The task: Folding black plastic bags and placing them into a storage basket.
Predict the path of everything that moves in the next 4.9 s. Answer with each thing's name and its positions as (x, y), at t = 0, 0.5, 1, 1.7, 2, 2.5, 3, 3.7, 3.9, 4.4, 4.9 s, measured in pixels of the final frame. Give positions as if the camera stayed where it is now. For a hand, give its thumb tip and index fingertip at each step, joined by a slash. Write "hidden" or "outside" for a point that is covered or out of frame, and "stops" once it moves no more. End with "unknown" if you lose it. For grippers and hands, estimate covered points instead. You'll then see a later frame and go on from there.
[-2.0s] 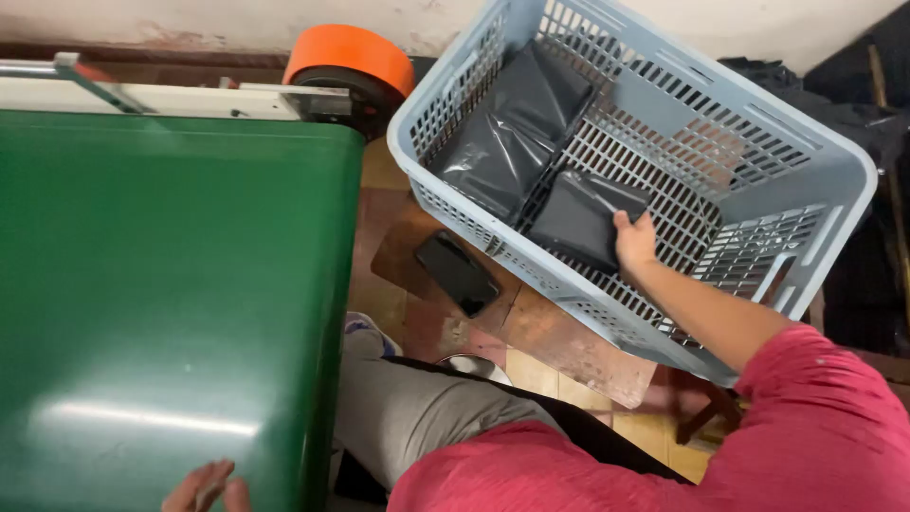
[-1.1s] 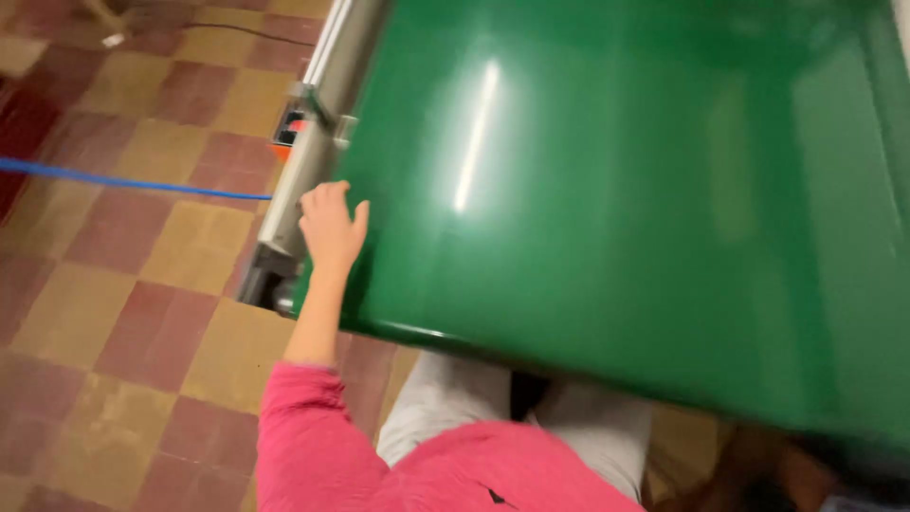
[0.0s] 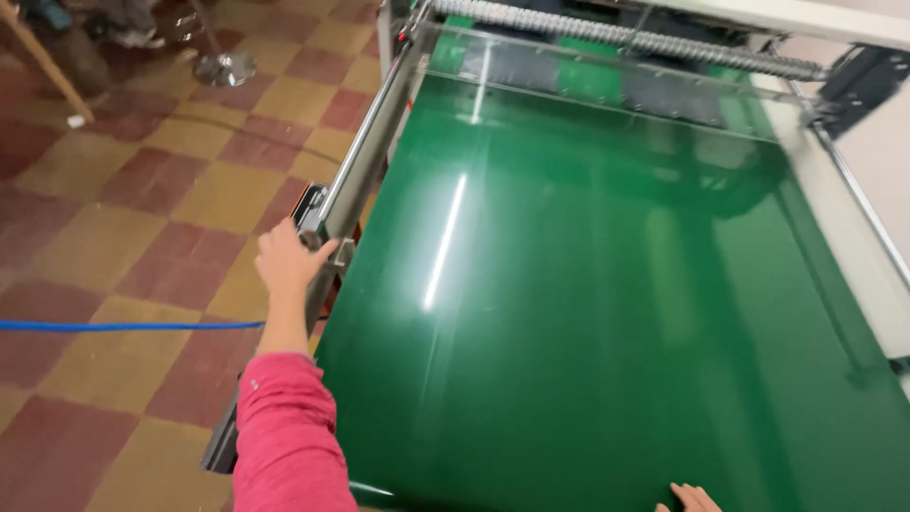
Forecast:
left hand: (335, 247)/(294, 228) (416, 410)/(401, 386) (565, 510)/(567, 499) (563, 499)/(561, 459) (553, 498)/(553, 478) (547, 495)/(545, 482) (508, 501)/(522, 467) (547, 505)/(545, 484) (559, 497)/(552, 487) (582, 511)/(580, 497) outside
right hand: (656, 494)/(674, 477) (638, 468)/(659, 454) (711, 498)/(727, 494) outside/(716, 504) (677, 511)/(697, 495) (678, 511)/(697, 498) outside/(680, 492) outside/(693, 501) outside/(693, 507) outside outside

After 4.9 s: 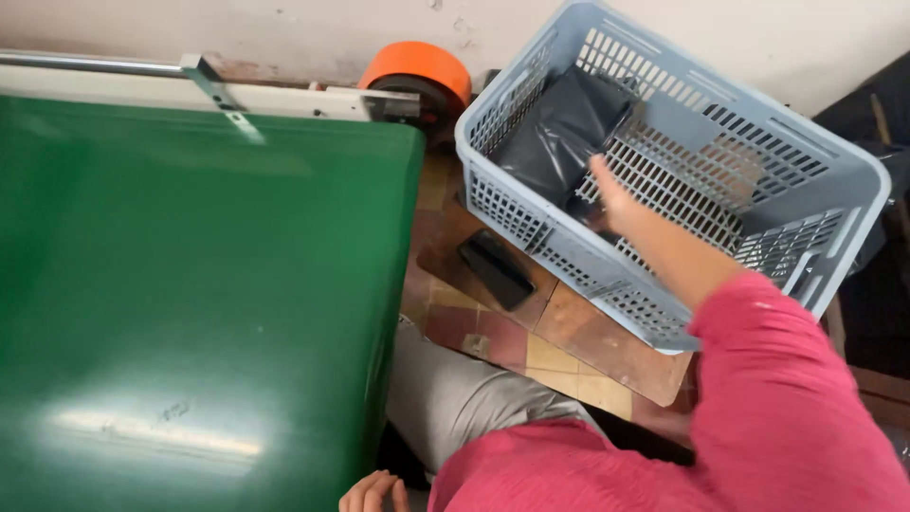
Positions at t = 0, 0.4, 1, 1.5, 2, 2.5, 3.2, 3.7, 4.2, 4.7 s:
black plastic bag: outside outside outside outside outside outside (216, 390) (246, 370) (234, 371) (256, 391)
left hand: (396, 474)/(391, 477) (496, 358)/(486, 327) (442, 448)/(425, 428) outside (368, 511)/(316, 496) (360, 427)/(314, 404) (102, 445)/(100, 448) (137, 423)/(122, 430) (142, 436)/(199, 386) (183, 496)/(177, 486)
right hand: (596, 154)/(589, 182) (569, 154)/(549, 182) (574, 185)/(596, 168) (351, 468)/(325, 452) (407, 366)/(388, 362) (405, 329)/(391, 325) (249, 287)/(234, 267) (233, 278)/(214, 250) (214, 292)/(195, 291) (325, 341)/(303, 340)

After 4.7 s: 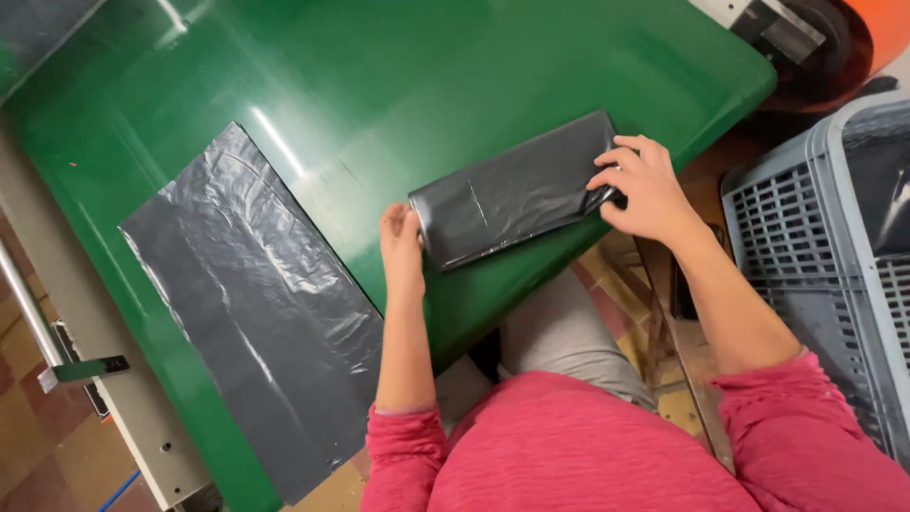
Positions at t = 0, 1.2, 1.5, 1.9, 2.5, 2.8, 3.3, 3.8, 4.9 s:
black plastic bag: (515, 192) (540, 221) (524, 221) (513, 275) stops
black plastic bag: (259, 306) (259, 306) (259, 306) (259, 306) (224, 402) (193, 469) (276, 350) (265, 357) (285, 401)
left hand: (410, 215)/(404, 202) (476, 191)/(483, 216) (481, 204)/(464, 217) (477, 249)/(444, 236) outside/(197, 504) outside (166, 348)/(161, 345) (176, 366)/(219, 351) (257, 460)/(270, 452)
right hand: (607, 208)/(594, 190) (552, 258)/(545, 257) (560, 241)/(537, 232) (523, 283)/(545, 261) (349, 457)/(314, 451) (401, 473)/(380, 474) (264, 276)/(258, 266) (263, 292)/(251, 282) (317, 478)/(290, 473)

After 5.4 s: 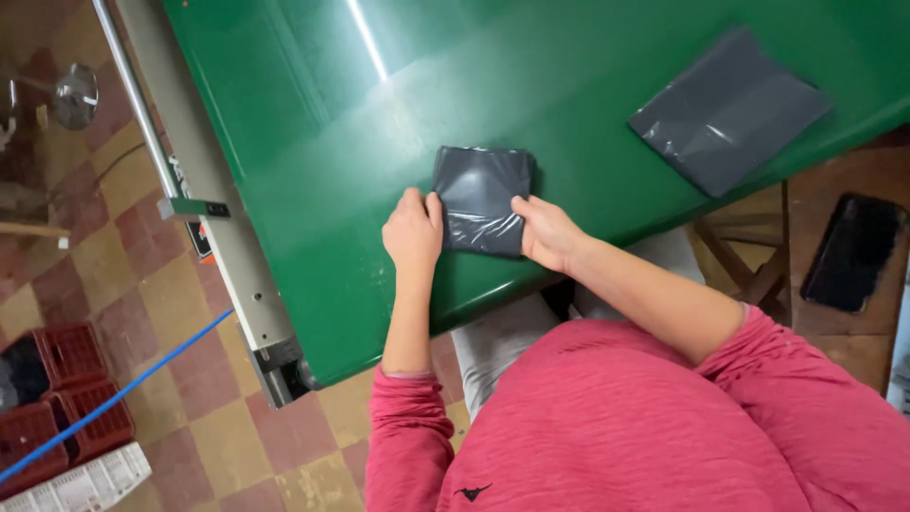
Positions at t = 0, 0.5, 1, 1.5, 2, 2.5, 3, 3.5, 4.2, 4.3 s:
black plastic bag: (728, 112) (728, 112) (774, 92) outside outside hidden hidden hidden hidden hidden
black plastic bag: (482, 201) (712, 130) (778, 89) outside outside hidden hidden hidden hidden hidden
black plastic bag: hidden hidden hidden hidden outside outside (733, 33) (763, 78) (681, 82) (683, 77)
left hand: (439, 192)/(424, 206) (653, 124)/(635, 115) (754, 60)/(721, 38) outside (738, 165)/(744, 128) (726, 211)/(730, 167) (717, 224)/(736, 176) (708, 144)/(707, 123) (594, 32)/(579, 35) (604, 28)/(580, 16)
right hand: (515, 197)/(498, 195) (731, 158)/(809, 100) (798, 104)/(898, 42) outside outside outside (818, 186)/(816, 165) outside outside outside

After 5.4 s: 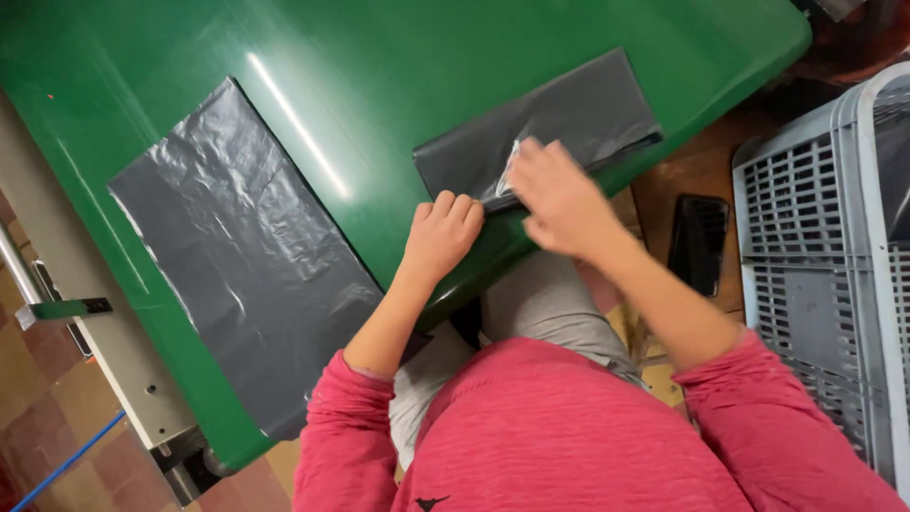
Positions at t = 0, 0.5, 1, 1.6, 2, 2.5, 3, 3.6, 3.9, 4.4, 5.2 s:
black plastic bag: (540, 135) (544, 146) (541, 143) (518, 184) (518, 184) (518, 184) (518, 184) (518, 184) (518, 184) (518, 184) (559, 133)
black plastic bag: (249, 256) (249, 256) (249, 256) (249, 256) (251, 310) (297, 270) (298, 274) (282, 299) (307, 297) (357, 260) (563, 124)
left hand: (478, 224)/(473, 208) (479, 129)/(481, 148) (496, 133)/(477, 144) (278, 426)/(239, 411) (254, 497)/(234, 470) (157, 293)/(141, 287) (195, 292)/(197, 283) (214, 389)/(169, 368) (283, 400)/(274, 399) (284, 278)/(291, 292) (508, 114)/(488, 107)
right hand: (537, 214)/(519, 172) (566, 180)/(556, 173) (506, 169)/(497, 132) (368, 372)/(326, 363) (375, 394)/(342, 399) (270, 199)/(264, 183) (270, 203)/(259, 193) (342, 296)/(321, 295) (312, 387)/(278, 375) (368, 294)/(356, 274) (582, 143)/(635, 108)

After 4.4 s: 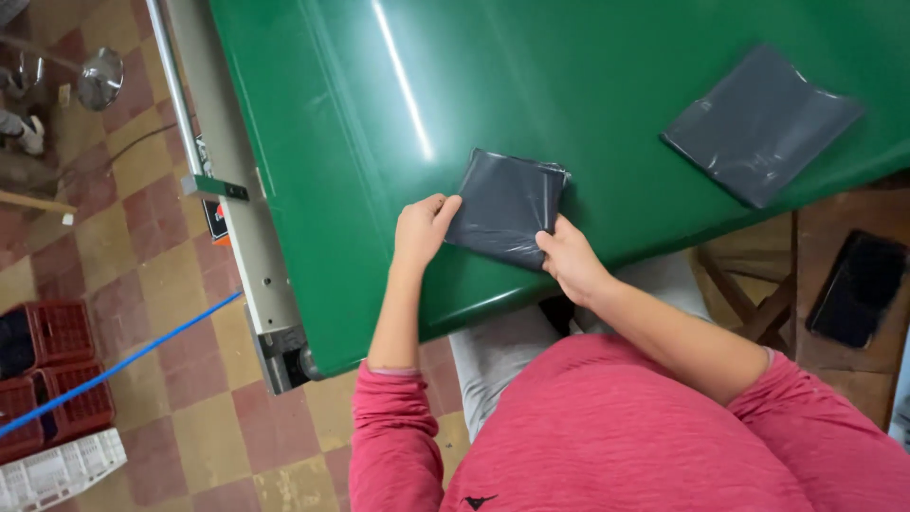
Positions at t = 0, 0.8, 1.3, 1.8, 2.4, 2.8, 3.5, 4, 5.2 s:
black plastic bag: (761, 125) (806, 100) (754, 119) outside outside hidden hidden hidden hidden
black plastic bag: (508, 208) (799, 96) (748, 121) outside outside hidden hidden hidden hidden
black plastic bag: hidden hidden hidden hidden hidden outside outside (812, 94) (742, 119)
left hand: (454, 201)/(451, 219) (768, 62)/(742, 53) (751, 98)/(719, 75) outside (645, 226)/(640, 204) (682, 245)/(681, 216) (679, 264)/(685, 223) (771, 249)/(789, 233) (698, 100)/(681, 95)
right hand: (534, 233)/(524, 213) (856, 104)/outside (807, 119)/(894, 58) outside outside outside (829, 182)/(828, 167) (900, 224)/(901, 201) (773, 41)/(767, 16)

